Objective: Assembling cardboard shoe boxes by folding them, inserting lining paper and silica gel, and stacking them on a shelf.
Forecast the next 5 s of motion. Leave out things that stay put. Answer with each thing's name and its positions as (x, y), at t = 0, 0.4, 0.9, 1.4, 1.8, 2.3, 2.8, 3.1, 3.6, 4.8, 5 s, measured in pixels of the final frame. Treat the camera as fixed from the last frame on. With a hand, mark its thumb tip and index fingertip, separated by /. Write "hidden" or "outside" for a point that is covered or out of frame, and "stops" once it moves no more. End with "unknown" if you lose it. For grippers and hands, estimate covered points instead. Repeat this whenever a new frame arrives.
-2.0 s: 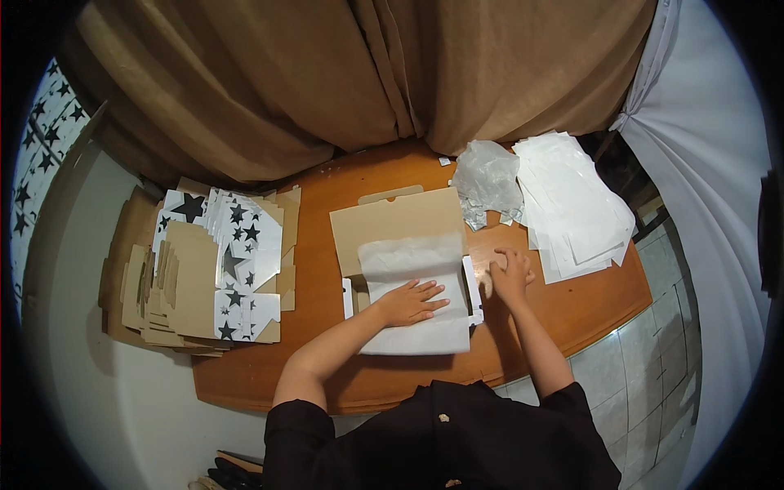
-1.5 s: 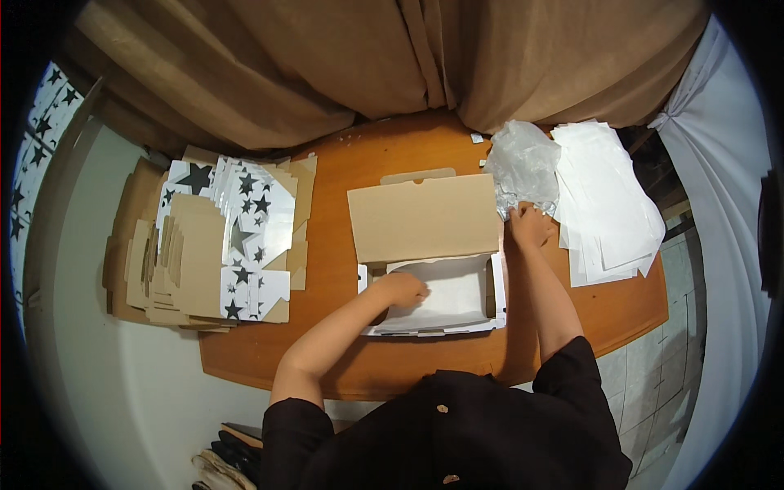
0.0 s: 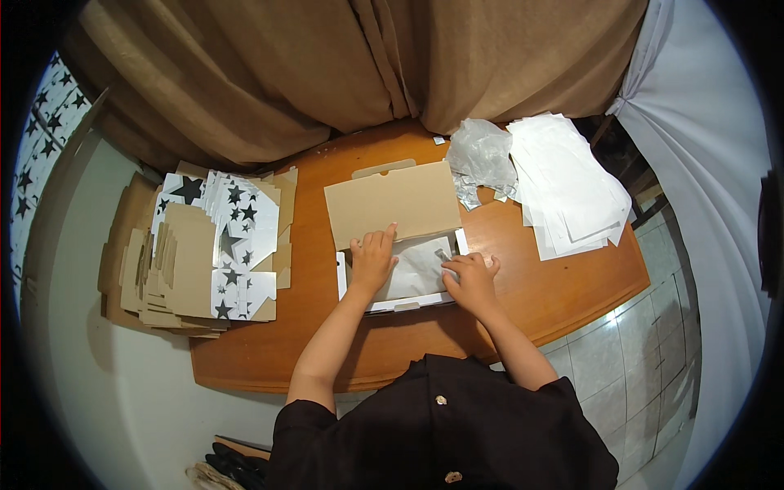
left hand: (397, 261)/(394, 228) (385, 275)/(391, 273) (389, 273)/(394, 240) (382, 281)/(384, 281) (384, 297)/(386, 293) (383, 322)/(381, 310) (401, 324)/(398, 308) (397, 333)/(399, 319) (377, 305)/(356, 285) (376, 307)/(367, 292) (376, 306)/(367, 292)
right hand: (446, 276)/(446, 270) (449, 275)/(449, 269) (429, 265)/(443, 226) (441, 262)/(431, 232) (424, 265)/(422, 262) (444, 192)/(466, 175) (428, 272)/(453, 232) (439, 299)/(446, 279) (447, 296)/(447, 282) (415, 310)/(407, 305) (412, 305)/(406, 297)

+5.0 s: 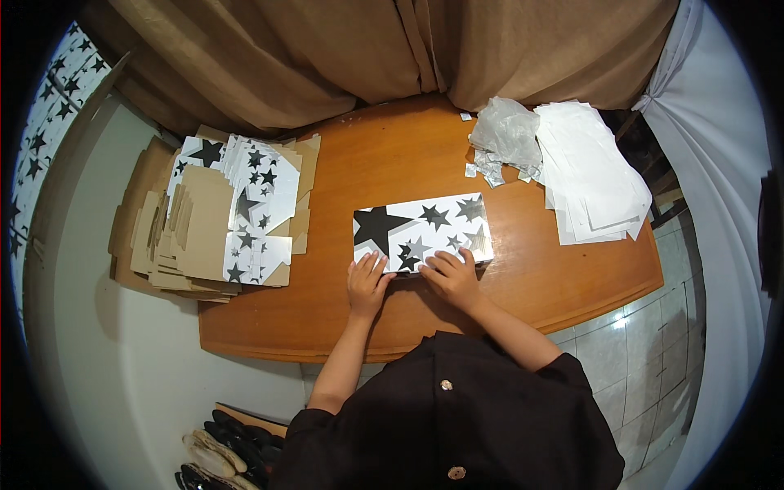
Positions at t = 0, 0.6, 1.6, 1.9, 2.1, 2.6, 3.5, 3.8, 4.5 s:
star-patterned shoe box: (421, 235) (416, 233) (368, 305) (271, 418) outside hidden hidden hidden hidden
left hand: (393, 276)/(384, 260) (389, 272)/(382, 257) (374, 345)/(352, 332) (299, 461)/(270, 439) outside unknown
right hand: (429, 277)/(424, 267) (451, 219)/(454, 202) (425, 352)/(437, 307) (365, 449)/(355, 416) outside unknown

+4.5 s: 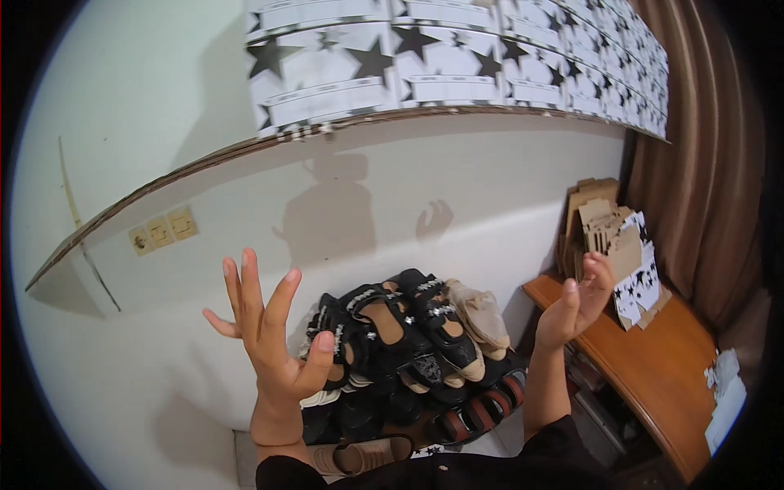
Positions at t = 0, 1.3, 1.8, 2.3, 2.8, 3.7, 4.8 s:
star-patterned shoe box: (632, 267) (632, 267) (632, 267) (630, 275) (665, 257) (695, 321) (668, 357)
left hand: (327, 333)/(290, 274) (600, 345)/(608, 336) (608, 320)/(621, 317) (605, 324)/(611, 321) (657, 268)/(659, 265) (647, 302)/(653, 308) (643, 334)/(646, 335)
right hand: (571, 285)/(587, 263) (662, 375)/(665, 369) (622, 381)/(627, 370) (626, 379)/(628, 369) (655, 354)/(658, 351) (702, 386)/(697, 381) (673, 400)/(667, 401)

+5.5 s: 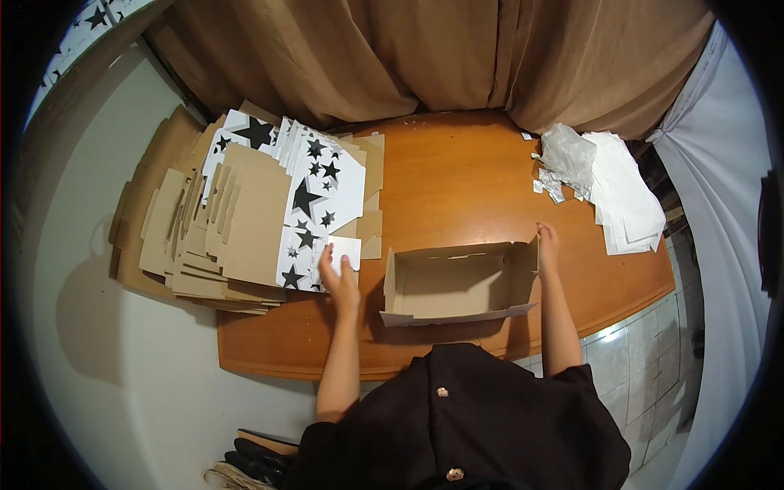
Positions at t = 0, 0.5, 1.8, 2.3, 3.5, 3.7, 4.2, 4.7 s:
star-patterned shoe box: (461, 284) (454, 281) (447, 274) (451, 277) (450, 283) (450, 285) (483, 258) (485, 270)
left hand: (346, 260)/(333, 246) (418, 309)/(413, 288) (418, 311)/(419, 289) (415, 298)/(398, 269) (395, 266)/(366, 248) (384, 262)/(386, 276) (430, 292)/(423, 263) (419, 301)/(418, 270)
right hand: (540, 226)/(536, 222) (513, 256)/(514, 229) (489, 263)/(493, 225) (490, 270)/(515, 230) (514, 251)/(517, 244) (527, 248)/(510, 268) (555, 269)/(555, 261) (541, 304)/(548, 276)

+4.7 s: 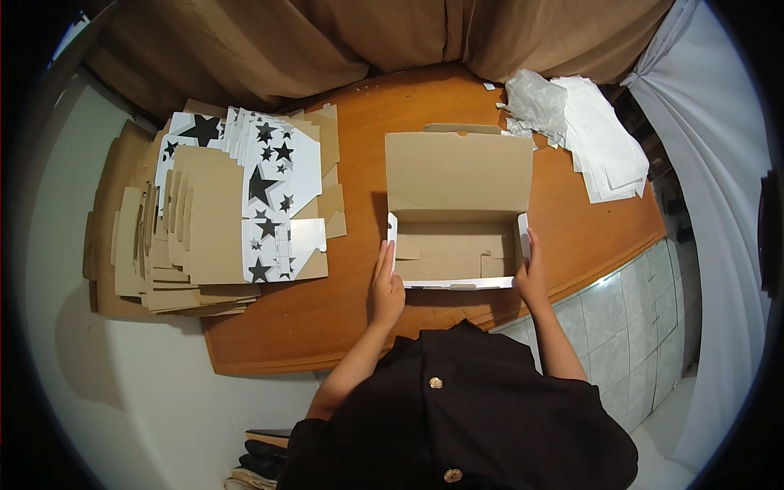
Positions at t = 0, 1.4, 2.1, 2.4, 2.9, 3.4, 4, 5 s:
star-patterned shoe box: (457, 235) (444, 239) (423, 233) (426, 215) (419, 210) (405, 196) stops
white lining paper sheet: (603, 135) (603, 135) (603, 135) (606, 138) (597, 136) (626, 183) (651, 215) (499, 182)
left hand: (394, 275)/(388, 242) (443, 270)/(439, 242) (471, 283)/(476, 270) (496, 258)/(496, 239) (530, 240)/(527, 222) (623, 222)/(630, 205) (671, 206)/(668, 197) (475, 128)/(458, 135)
right hand: (525, 264)/(529, 233) (449, 282)/(445, 242) (531, 269)/(524, 253) (605, 198)/(604, 186) (604, 193)/(604, 187) (641, 227)/(642, 221) (656, 253)/(681, 243) (571, 221)/(572, 223)

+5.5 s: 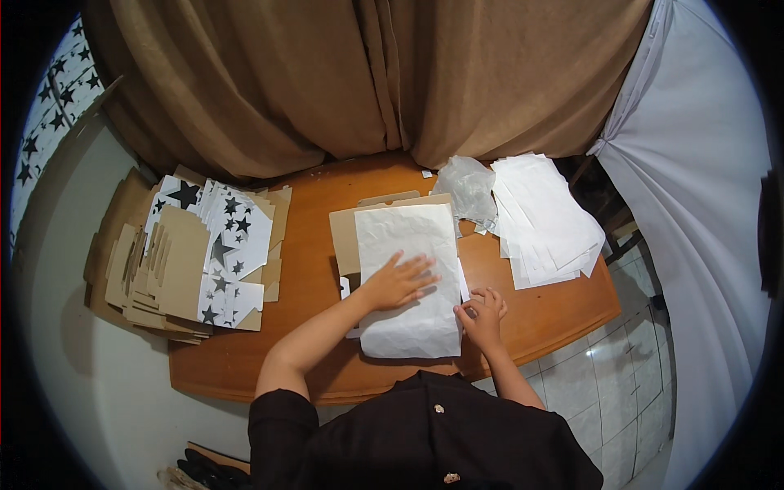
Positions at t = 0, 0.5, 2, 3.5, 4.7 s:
white lining paper sheet: (408, 282) (414, 291) (415, 298) (399, 292) (406, 301)
small silica gel packet: hidden hidden (491, 297) (418, 309) (424, 311)
left hand: (421, 296)/(437, 276) (418, 321)/(432, 312) (411, 317)/(423, 301) (404, 329)/(400, 324) (395, 276)/(397, 273)
right hand: (458, 311)/(464, 312) (480, 290)/(481, 289) (501, 293)/(494, 295) (418, 302)/(417, 297) (427, 313)/(426, 309)

